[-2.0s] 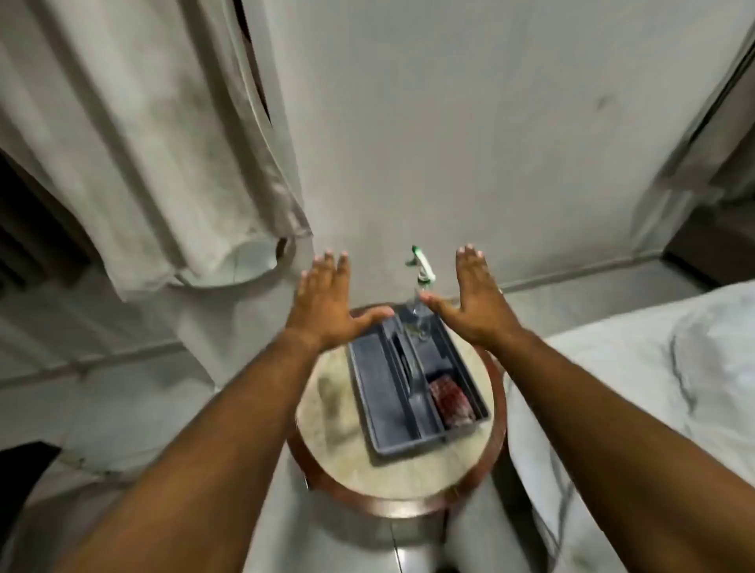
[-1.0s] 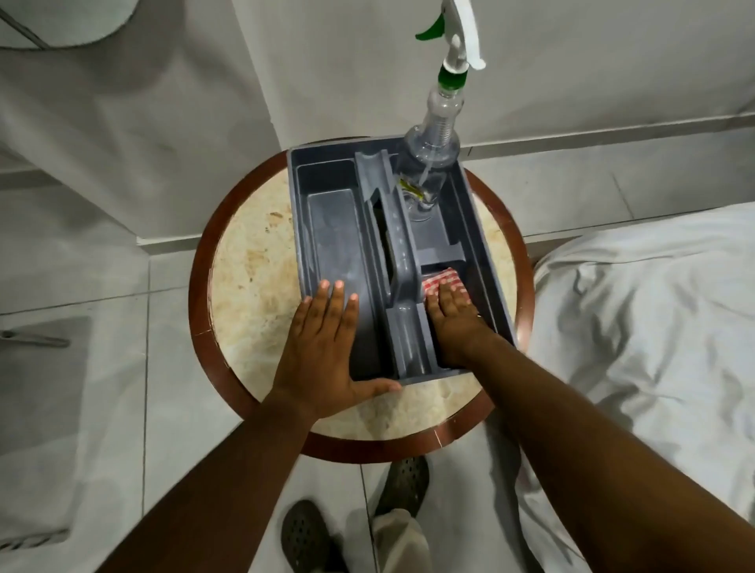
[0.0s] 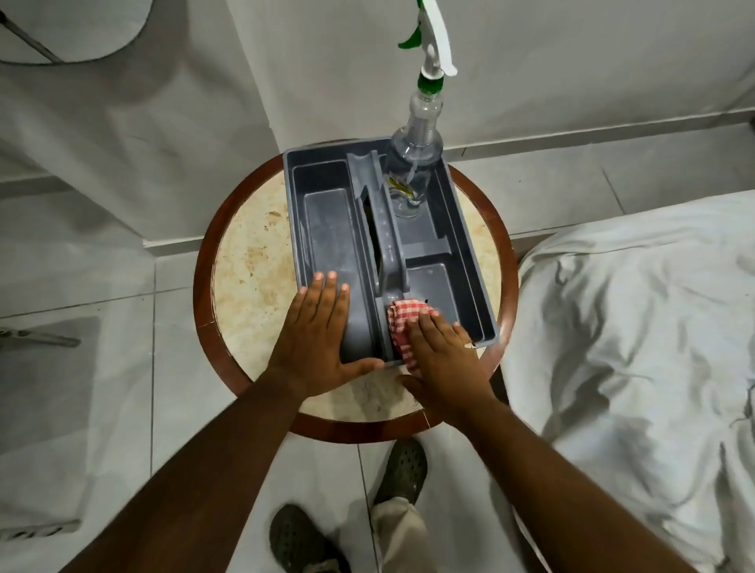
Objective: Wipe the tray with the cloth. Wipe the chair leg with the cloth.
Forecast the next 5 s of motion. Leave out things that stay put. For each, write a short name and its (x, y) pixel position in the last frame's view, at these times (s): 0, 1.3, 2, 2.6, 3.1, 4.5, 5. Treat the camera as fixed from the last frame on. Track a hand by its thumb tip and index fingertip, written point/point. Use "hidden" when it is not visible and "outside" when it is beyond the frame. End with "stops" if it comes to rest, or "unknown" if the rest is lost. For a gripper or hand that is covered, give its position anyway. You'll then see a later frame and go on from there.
red and white checkered cloth: (409, 327) outside outside outside outside (25, 527) (11, 536)
left hand: (382, 360)/(346, 288) outside outside outside outside outside unknown
right hand: (395, 368)/(410, 315) outside outside outside outside outside/(18, 524) outside

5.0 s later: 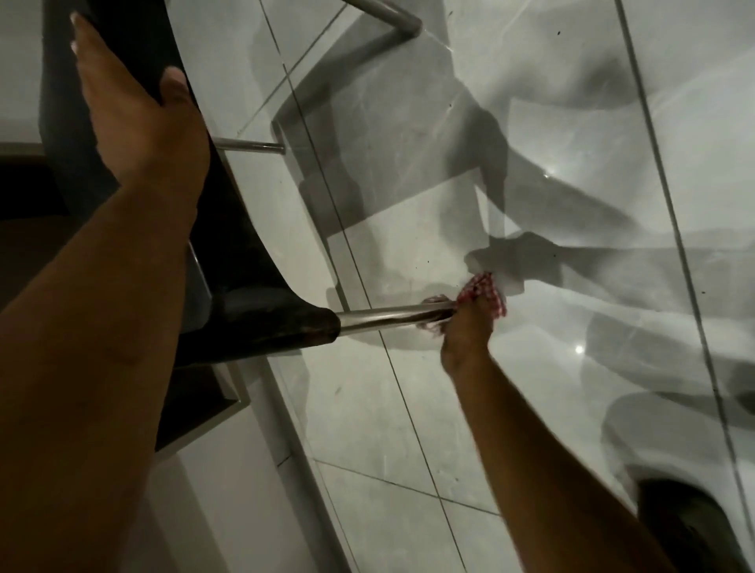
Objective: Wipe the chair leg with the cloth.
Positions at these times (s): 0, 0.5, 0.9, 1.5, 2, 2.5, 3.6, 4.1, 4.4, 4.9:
red and white checkered cloth: (477, 299) (477, 287) (463, 292) (388, 297) (470, 295) (438, 299) (350, 304) (405, 301) (348, 316) (384, 277)
right hand: (464, 302)/(465, 286) (465, 292)/(463, 282) (452, 296)/(446, 291) (377, 314)/(370, 303) (461, 302)/(455, 293) (438, 299)/(423, 299) (336, 331)/(353, 292) (414, 307)/(414, 288) (349, 324)/(346, 299) (398, 274)/(392, 277)

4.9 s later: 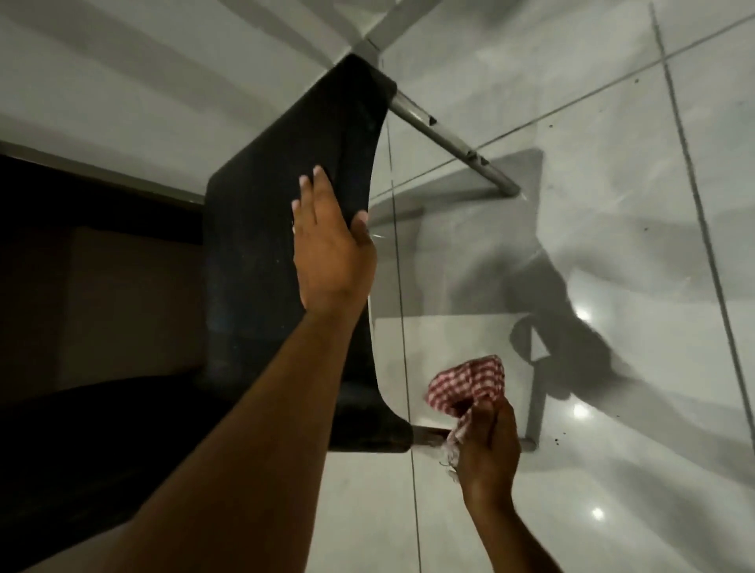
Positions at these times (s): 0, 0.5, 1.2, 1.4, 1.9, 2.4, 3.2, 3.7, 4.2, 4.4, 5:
red and white checkered cloth: (465, 396) (494, 170) (394, 92) (399, 97) (473, 158) (409, 112) (410, 90) (463, 143) (434, 104) (465, 151) (404, 103)
left hand: (361, 210)/(313, 166) (379, 119)/(332, 78) (365, 52)/(331, 36) (366, 56)/(334, 38) (365, 56)/(330, 31) (364, 59)/(327, 34) (364, 57)/(326, 32) (364, 57)/(326, 32) (364, 59)/(327, 32) (365, 59)/(328, 29) (363, 52)/(327, 35)
right hand: (481, 398)/(471, 397) (530, 152)/(524, 141) (406, 73)/(396, 86) (412, 88)/(404, 89) (483, 151)/(471, 166) (427, 104)/(404, 112) (402, 99)/(393, 80) (467, 138)/(457, 149) (439, 117)/(426, 99) (466, 139)/(463, 158) (415, 103)/(402, 109)

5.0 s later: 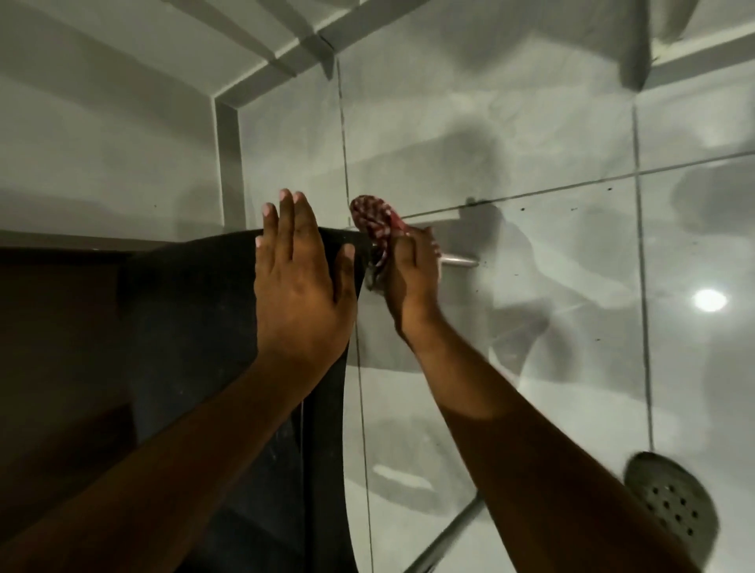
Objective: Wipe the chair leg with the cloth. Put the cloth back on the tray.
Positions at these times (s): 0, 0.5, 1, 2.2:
red and white checkered cloth: (382, 234) outside hidden hidden
left hand: (346, 243)/(294, 194) (530, 277)/(427, 188) unknown
right hand: (395, 241)/(379, 235) outside unknown

